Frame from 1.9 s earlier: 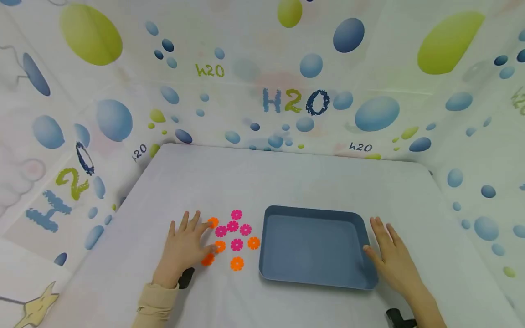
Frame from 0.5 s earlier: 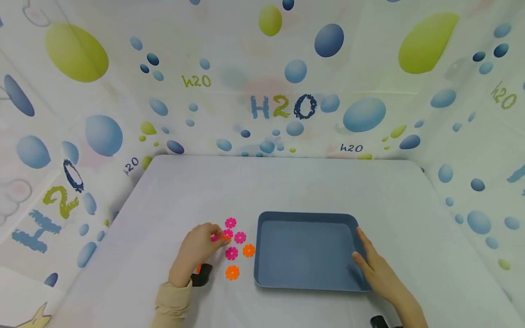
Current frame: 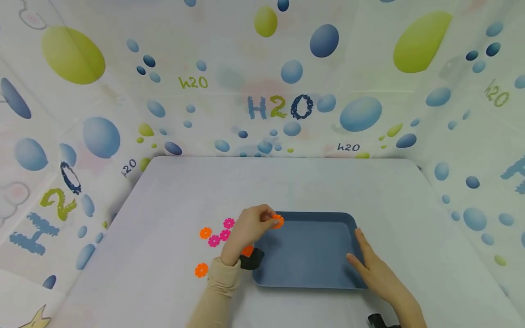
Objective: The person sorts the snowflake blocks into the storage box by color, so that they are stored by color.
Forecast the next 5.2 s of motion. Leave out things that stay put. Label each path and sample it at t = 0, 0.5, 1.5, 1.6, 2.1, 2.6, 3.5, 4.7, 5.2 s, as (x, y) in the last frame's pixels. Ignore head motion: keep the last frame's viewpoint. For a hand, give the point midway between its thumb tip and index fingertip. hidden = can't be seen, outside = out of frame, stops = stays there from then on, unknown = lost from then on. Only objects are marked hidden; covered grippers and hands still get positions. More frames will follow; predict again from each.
orange snowflake block: (278, 221) (317, 217) (343, 228) (343, 230) (339, 230) stops
orange snowflake block: (248, 251) (248, 251) (248, 251) (248, 251) (248, 251) (247, 250) (246, 249) (251, 226) (295, 218)
left hand: (271, 221) (310, 214) (331, 224) (330, 224) (325, 216) (279, 198) (240, 247) (243, 216) (286, 210)

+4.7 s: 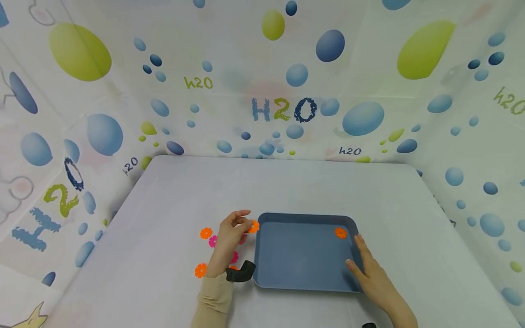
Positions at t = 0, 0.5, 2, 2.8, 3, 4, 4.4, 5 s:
orange snowflake block: (253, 227) (298, 220) (322, 232) (323, 228) stops
left hand: (246, 217) (289, 212) (319, 230) (300, 215) (282, 206) (201, 224) (201, 228) (206, 233)

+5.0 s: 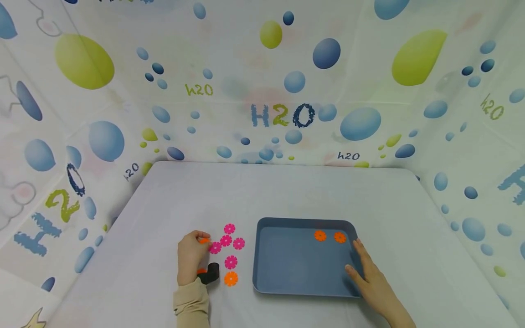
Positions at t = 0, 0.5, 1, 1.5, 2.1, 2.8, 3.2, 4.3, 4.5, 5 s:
orange snowflake block: (204, 241) (226, 230) (251, 225) (292, 226) (301, 233) stops
left hand: (202, 240) (222, 221) (249, 214) (285, 221) (295, 232) (289, 232) (286, 225) (232, 251) (231, 258) (226, 275)

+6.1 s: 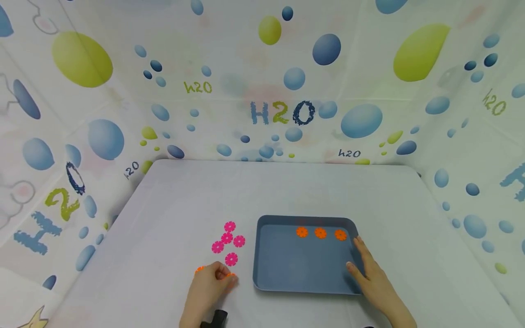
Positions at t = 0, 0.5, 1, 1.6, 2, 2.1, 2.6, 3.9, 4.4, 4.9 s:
orange snowflake block: (231, 275) (242, 246) (274, 222) (287, 228) stops
left hand: (226, 278) (239, 240) (264, 218) (273, 228) (274, 233) (274, 233) (283, 227) (222, 233) (202, 253) (195, 268)

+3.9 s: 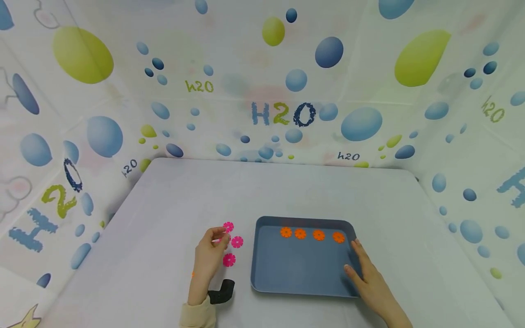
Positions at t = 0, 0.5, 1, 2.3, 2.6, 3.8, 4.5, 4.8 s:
orange snowflake block: (194, 274) (194, 274) (194, 274) (227, 240) (242, 228) (273, 231) (274, 237) (273, 236)
left hand: (221, 233) (200, 254) (193, 268) (221, 239) (236, 230) (266, 225) (266, 223) (257, 214)

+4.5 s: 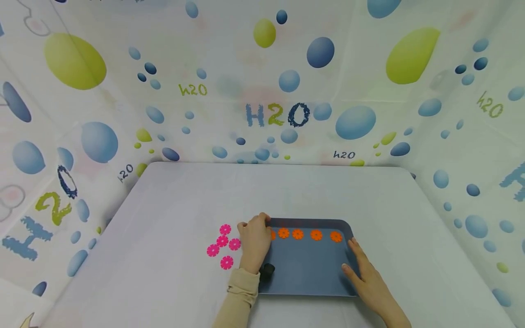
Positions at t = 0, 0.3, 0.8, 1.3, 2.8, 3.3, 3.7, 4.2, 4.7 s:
pink snowflake block: (226, 230) (226, 230) (226, 230) (226, 229) (232, 224) (259, 215) (301, 222) (335, 248) (343, 250)
left hand: (263, 223) (254, 214) (228, 216) (221, 226) (225, 224) (252, 211) (293, 217) (327, 238) (333, 241)

